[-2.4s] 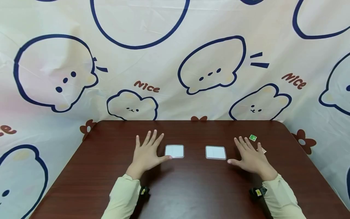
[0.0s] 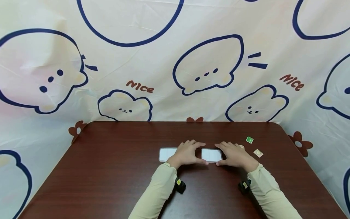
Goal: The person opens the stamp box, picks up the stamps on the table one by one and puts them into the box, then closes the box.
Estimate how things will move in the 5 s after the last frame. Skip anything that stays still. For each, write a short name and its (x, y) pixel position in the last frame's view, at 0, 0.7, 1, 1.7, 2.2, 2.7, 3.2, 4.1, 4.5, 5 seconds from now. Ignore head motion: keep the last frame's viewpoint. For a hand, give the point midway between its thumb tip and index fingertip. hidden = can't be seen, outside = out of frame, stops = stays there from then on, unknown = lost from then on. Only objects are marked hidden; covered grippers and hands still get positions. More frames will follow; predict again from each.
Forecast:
clear plastic box lid: (212, 155) (212, 155) (212, 156) (210, 156) (217, 156) (220, 171) (215, 184) (208, 192) stops
left hand: (204, 153) (202, 155) (201, 156) (200, 156) (200, 156) (201, 155) (201, 152) (201, 151) (191, 144) (168, 146)
right hand: (212, 155) (213, 155) (212, 156) (212, 156) (219, 156) (220, 169) (218, 181) (215, 179) (203, 168) (181, 156)

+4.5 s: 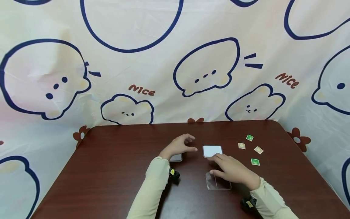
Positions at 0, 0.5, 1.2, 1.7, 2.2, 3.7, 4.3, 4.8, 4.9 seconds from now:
clear plastic box lid: (176, 158) (176, 158) (172, 154) (172, 154) (172, 151) (172, 171) (170, 181) stops
white stamp box base: (176, 158) (176, 158) (172, 155) (171, 154) (171, 151) stops
left hand: (192, 144) (171, 146) (163, 154) (163, 156) (162, 152) stops
right hand: (206, 166) (184, 156) (174, 155) (174, 154) (174, 151) (176, 170) (174, 180) stops

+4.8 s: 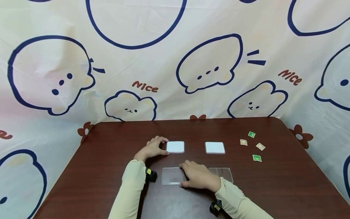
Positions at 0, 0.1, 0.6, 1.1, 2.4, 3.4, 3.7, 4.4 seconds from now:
green stamp: (257, 158) (257, 158) (257, 158) hidden (257, 158) (244, 150) (232, 147) (213, 145)
left hand: (166, 147) (166, 147) (178, 140) (201, 144) (204, 148) stops
right hand: (176, 175) (176, 175) (200, 159) (238, 155) (252, 159) (240, 151) (229, 148) (210, 146)

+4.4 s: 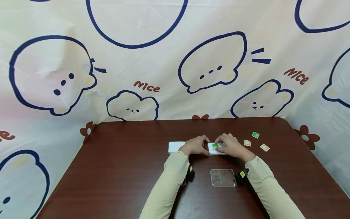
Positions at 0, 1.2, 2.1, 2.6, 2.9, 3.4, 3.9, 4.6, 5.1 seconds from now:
right hand: (212, 146) (211, 146) (231, 144) (258, 147) (264, 151) (263, 153) (263, 150) (261, 151) (260, 149)

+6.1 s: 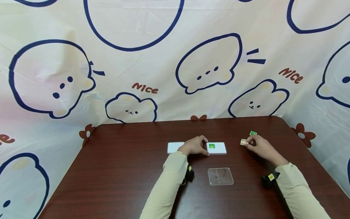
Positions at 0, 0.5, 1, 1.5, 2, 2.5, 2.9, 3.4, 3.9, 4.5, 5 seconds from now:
beige stamp: (244, 143) (238, 141) (229, 141) (217, 141) (206, 143) (195, 144) (184, 144) (175, 146) stops
left hand: (205, 148) (201, 146) (186, 142) (174, 145) (170, 147) stops
right hand: (243, 144) (237, 141) (228, 140) (216, 142) (205, 144) (194, 144) (183, 144) (174, 146) (171, 147) (175, 145) (205, 136)

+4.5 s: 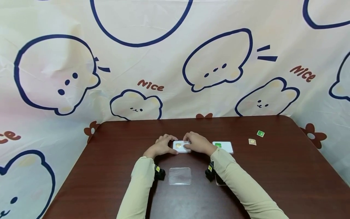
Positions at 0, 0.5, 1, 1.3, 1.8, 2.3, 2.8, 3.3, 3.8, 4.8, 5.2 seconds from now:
beige stamp: (252, 142) (252, 142) (252, 142) (253, 142) (252, 141) (252, 142) (247, 137) (225, 134) (203, 136) (186, 144) (186, 144)
right hand: (181, 144) (211, 135) (236, 137) (246, 141) (247, 142) (247, 142) (243, 138) (222, 134) (200, 136) (182, 144) (182, 145)

